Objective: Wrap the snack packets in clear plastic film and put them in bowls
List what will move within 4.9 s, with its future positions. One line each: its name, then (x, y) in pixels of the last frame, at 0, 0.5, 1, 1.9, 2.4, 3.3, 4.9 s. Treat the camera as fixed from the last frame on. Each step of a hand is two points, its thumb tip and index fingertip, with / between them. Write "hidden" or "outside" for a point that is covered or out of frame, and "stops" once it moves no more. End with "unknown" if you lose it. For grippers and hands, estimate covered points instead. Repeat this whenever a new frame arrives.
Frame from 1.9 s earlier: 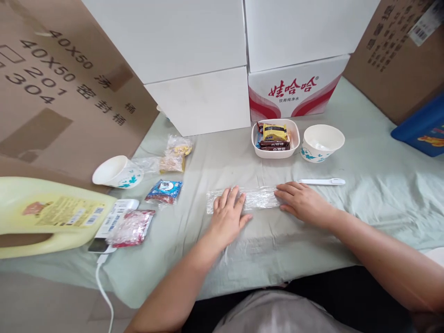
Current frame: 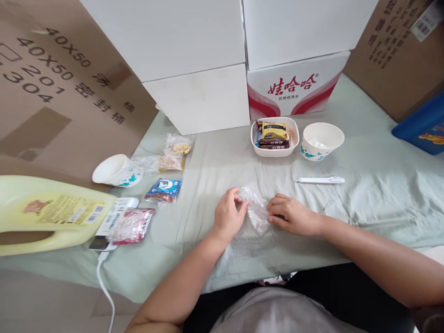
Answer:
clear plastic film: (255, 209) (256, 209) (254, 208) (254, 206) (265, 208) (263, 206) hidden
left hand: (244, 201)/(240, 191) (239, 202)/(245, 197) (235, 201)/(241, 200) (233, 192)/(238, 171) (257, 207)/(262, 198) (251, 209)/(259, 211) (177, 175)/(170, 169)
right hand: (268, 218)/(272, 223) (268, 216)/(273, 223) (268, 216)/(273, 222) (268, 215)/(270, 220) (277, 209)/(273, 199) (266, 199)/(269, 199) (313, 137)/(316, 137)

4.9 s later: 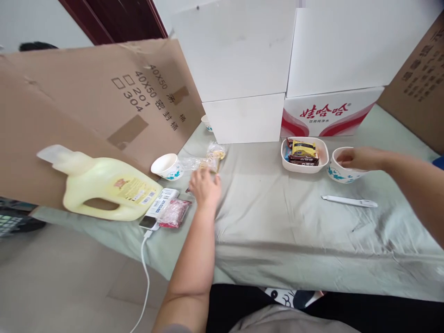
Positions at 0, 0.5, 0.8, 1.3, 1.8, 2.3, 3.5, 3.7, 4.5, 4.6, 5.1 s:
blue snack packet: hidden (264, 200) (269, 210) (287, 213) (287, 214) (295, 211) (287, 201) (288, 199) (287, 195) (283, 197) (327, 145)
clear plastic film: hidden (267, 204) (271, 213) (293, 210) (290, 208) (282, 207) (289, 202) (290, 202) (288, 209) (286, 211) (289, 208)
white utility knife: (350, 201) (338, 196) (325, 195) (309, 201) (341, 197) stops
left hand: (216, 176)/(211, 170) (267, 197)/(260, 187) (269, 208)/(269, 193) (274, 215)/(285, 206) (286, 219)/(284, 211) (255, 196)/(247, 194) (271, 204)/(273, 203) (274, 222)/(278, 229) (280, 221)/(283, 195) (278, 225)/(276, 190) (278, 227)/(273, 192)
right hand: (342, 159)/(345, 159) (345, 200)/(341, 199) (329, 198)/(327, 198) (316, 205)/(306, 200) (313, 209)/(308, 203) (309, 215)/(310, 211) (308, 206)/(300, 201) (315, 217)/(307, 214) (290, 216)/(278, 204) (285, 211)/(274, 196) (330, 140)/(326, 144)

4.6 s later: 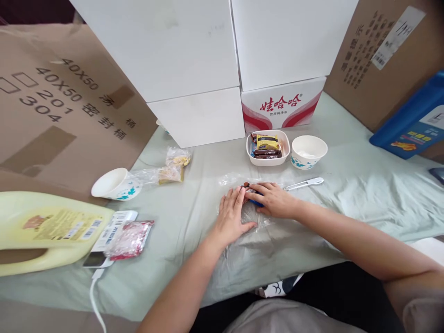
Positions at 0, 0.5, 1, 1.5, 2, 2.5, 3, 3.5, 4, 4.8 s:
blue snack packet: (254, 194) (287, 135) (284, 137) (281, 139) (277, 140) stops
clear plastic film: (255, 209) (259, 204) (263, 205) (264, 206) (252, 208) (258, 210) (258, 217) stops
left hand: (253, 222)/(245, 189) (253, 225)/(244, 191) (255, 225)/(247, 196) (254, 224)/(248, 198) (239, 255)/(241, 232) (228, 241)/(223, 242) (228, 209)/(224, 203) (227, 202)/(227, 192) (224, 203)/(222, 198) (225, 204)/(223, 194)
right hand: (258, 207)/(244, 195) (288, 131)/(286, 134) unknown

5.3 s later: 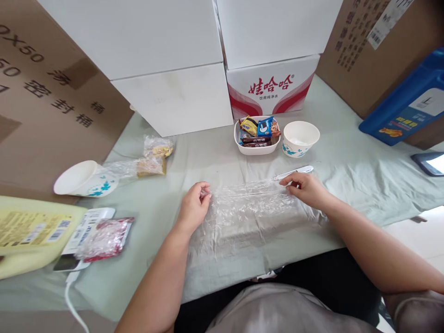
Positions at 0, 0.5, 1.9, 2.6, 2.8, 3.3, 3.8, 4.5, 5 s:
clear plastic film: (248, 207) (254, 200) (248, 204) (255, 202) (256, 202) (250, 214) (249, 202) (251, 204) (254, 205)
left hand: (208, 194)/(209, 187) (233, 206)/(233, 195) (213, 206)/(213, 207) (238, 208)/(239, 201) (237, 205)/(233, 196) (271, 242)/(275, 233) (241, 199)/(238, 203) (246, 197)/(242, 185) (249, 204)/(253, 197)
right hand: (290, 188)/(281, 185) (285, 194)/(277, 188) (280, 195)/(280, 199) (277, 194)/(283, 189) (287, 200)/(289, 201) (277, 220)/(272, 217) (273, 214)/(261, 223) (269, 219)/(256, 212) (259, 228)/(255, 224)

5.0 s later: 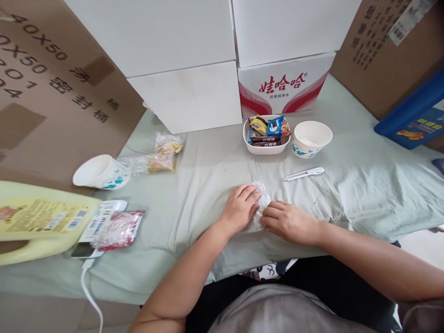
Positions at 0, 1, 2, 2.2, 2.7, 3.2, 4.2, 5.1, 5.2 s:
clear plastic film: (262, 205) (266, 202) (312, 139) stops
white utility knife: (305, 174) (305, 174) (305, 174) (305, 174) (305, 174) (305, 174) (292, 181) (329, 177) (329, 177)
yellow snack packet: (162, 163) (162, 163) (162, 163) (162, 163) (162, 163) (184, 169) (242, 184) (263, 195) (266, 199)
clear plastic film: (146, 165) (146, 165) (146, 165) (146, 165) (146, 165) (176, 172) (252, 191) (265, 192) (266, 201)
left hand: (257, 204)/(261, 197) (261, 209)/(260, 202) (249, 200)/(252, 190) (217, 180)/(216, 166) (150, 158)/(139, 153) unknown
right hand: (266, 228)/(262, 224) (269, 191)/(268, 188) (307, 179)/(308, 177) (310, 182)/(308, 179) (307, 179)/(307, 178) (307, 177)/(306, 173) (299, 183)/(292, 180) (291, 187)/(287, 174) (278, 199)/(276, 180)

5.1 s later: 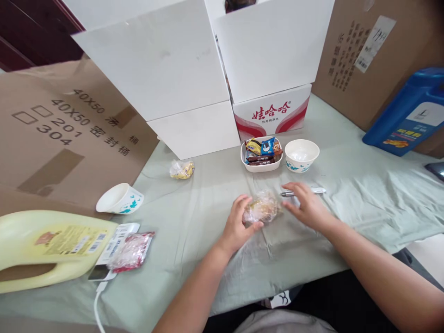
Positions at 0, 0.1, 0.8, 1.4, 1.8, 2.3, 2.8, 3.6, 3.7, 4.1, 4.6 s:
yellow snack packet: (261, 210) (264, 214) (268, 202) (267, 207) (257, 204) (259, 148) stops
clear plastic film: (262, 207) (264, 215) (260, 202) (270, 225) (258, 229) (256, 220) (259, 236) (266, 248) (268, 248) (272, 250) (260, 243)
left hand: (260, 220)/(252, 198) (262, 225)/(260, 205) (241, 214)/(239, 200) (264, 233)/(264, 223) (247, 209)/(250, 195) (251, 153)/(255, 141) (252, 215)/(254, 206) (259, 230)/(264, 214) (259, 230)/(263, 213) (260, 231)/(263, 212) (233, 212)/(232, 201)
right hand: (286, 201)/(281, 188) (275, 213)/(271, 195) (293, 204)/(286, 191) (283, 221)/(285, 218) (276, 225)/(270, 194) (275, 227)/(269, 204) (272, 242)/(263, 223) (274, 208)/(274, 207) (279, 201)/(280, 202) (280, 204)/(274, 195) (283, 199)/(281, 188)

